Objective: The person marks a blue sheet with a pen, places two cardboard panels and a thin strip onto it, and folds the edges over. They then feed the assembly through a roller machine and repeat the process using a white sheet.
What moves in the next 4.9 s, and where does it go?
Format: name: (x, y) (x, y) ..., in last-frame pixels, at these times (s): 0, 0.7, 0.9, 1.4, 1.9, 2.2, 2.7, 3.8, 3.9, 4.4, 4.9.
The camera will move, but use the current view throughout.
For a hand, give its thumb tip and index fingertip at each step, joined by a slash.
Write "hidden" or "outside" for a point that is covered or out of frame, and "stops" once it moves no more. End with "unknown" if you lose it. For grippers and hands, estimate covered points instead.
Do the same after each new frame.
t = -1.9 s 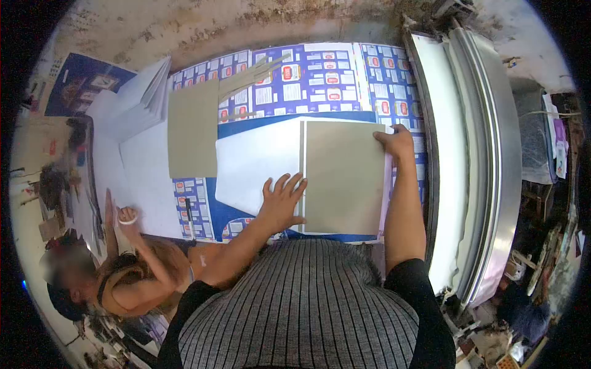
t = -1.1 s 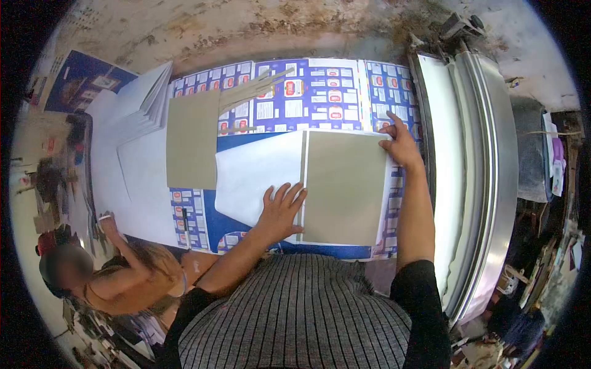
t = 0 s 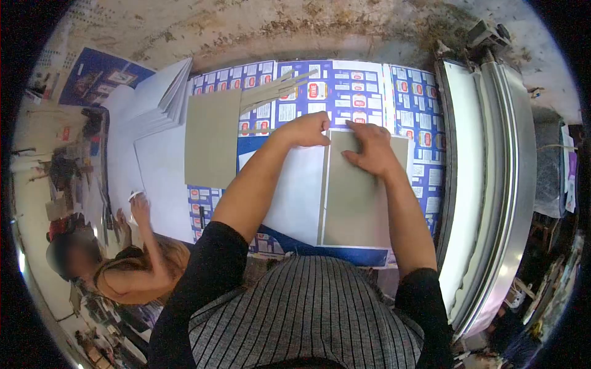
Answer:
white cover sheet: (314, 184) (313, 182) (313, 182) (311, 185) (299, 188) (294, 185) (282, 188) (267, 194) (271, 195) (274, 210) (285, 225)
left hand: (326, 143)/(321, 129) (328, 143)/(321, 123) (327, 140)/(320, 124) (276, 140)/(276, 131) (277, 139)/(277, 125) (265, 140)/(260, 126) (255, 134)/(242, 113) (243, 218)/(249, 210) (248, 222)/(249, 213) (250, 224)/(248, 216) (256, 228)/(245, 226)
right hand: (348, 147)/(353, 119) (349, 148)/(343, 132) (346, 150)/(343, 134) (348, 149)/(344, 134) (294, 135)/(296, 120) (288, 129)/(290, 122) (265, 140)/(257, 132) (254, 134)/(254, 125) (254, 130)/(252, 123) (263, 182)/(248, 151) (273, 201)/(259, 178)

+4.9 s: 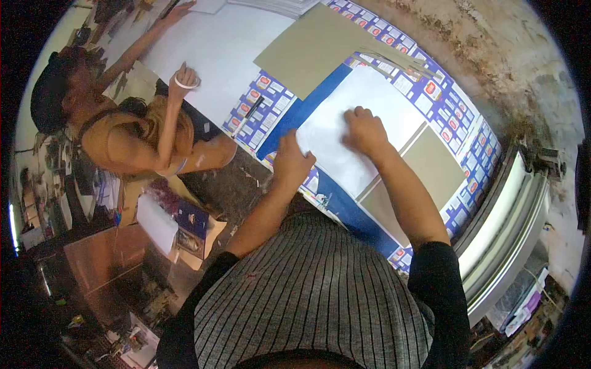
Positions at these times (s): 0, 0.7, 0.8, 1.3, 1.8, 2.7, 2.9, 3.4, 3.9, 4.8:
white cover sheet: (369, 166) (386, 148) (385, 148) (383, 147) (384, 147) (396, 159) stops
grey cardboard panel: (309, 49) (309, 49) (309, 49) (309, 49) (309, 49) (315, 53) (321, 58) (369, 118) (361, 126) (361, 130)
left hand: (308, 154)/(296, 144) (344, 196)/(350, 189) (336, 177)/(336, 162) (313, 132)/(312, 125) (306, 148)/(297, 146) (275, 54)/(265, 45) (276, 50)/(269, 41) (315, 107)/(316, 106) (320, 127)/(322, 117) (321, 129)/(320, 114)
right hand: (347, 141)/(349, 113) (369, 191)/(383, 172) (369, 191)/(380, 173) (339, 164)/(344, 155) (339, 175)/(344, 156) (315, 117)/(327, 116) (320, 73)/(334, 76) (384, 159)/(390, 150) (368, 185)/(390, 165) (369, 186)/(391, 166)

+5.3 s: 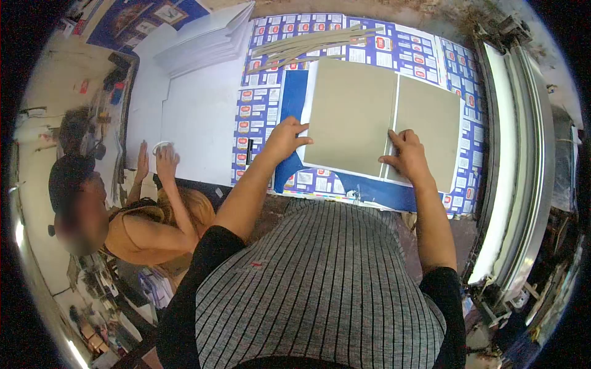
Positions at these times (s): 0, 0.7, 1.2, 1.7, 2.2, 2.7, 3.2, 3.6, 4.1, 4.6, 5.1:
left hand: (311, 140)/(308, 123) (310, 140)/(309, 124) (310, 140)/(307, 123) (310, 141)/(308, 124) (309, 140)/(309, 123) (308, 141)/(306, 123) (313, 132)/(319, 83) (313, 134)/(319, 85) (313, 133)/(319, 83) stops

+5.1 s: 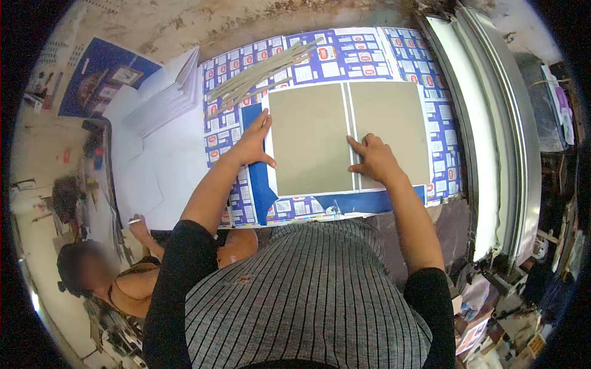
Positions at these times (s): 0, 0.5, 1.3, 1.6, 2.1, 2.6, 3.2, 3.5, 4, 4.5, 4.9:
white cover sheet: (353, 131) (353, 131) (353, 131) (353, 131) (353, 131) (353, 131) (353, 133) (351, 133) (351, 135) (353, 140) (356, 145)
grey cardboard panel: (310, 139) (312, 138) (311, 139) (312, 140) (312, 140) (312, 143) (312, 143) (312, 143) (312, 143) (312, 141) (313, 121)
right hand: (353, 168)/(349, 136) (354, 167)/(351, 137) (353, 165)/(350, 135) (352, 165)/(349, 135) (352, 163)/(349, 135) (360, 109)/(360, 90) (358, 92)/(361, 80) (355, 95)/(356, 80) (402, 90)/(403, 80) (410, 92)/(405, 87) (406, 105)/(411, 90)

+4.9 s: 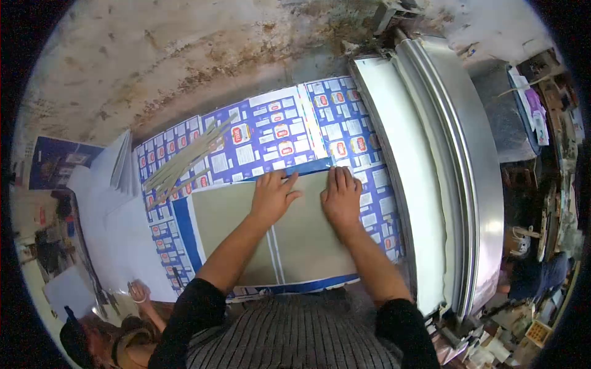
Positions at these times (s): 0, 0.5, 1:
right hand: (329, 185)/(334, 165) (318, 180)/(326, 155) (296, 192)/(303, 168)

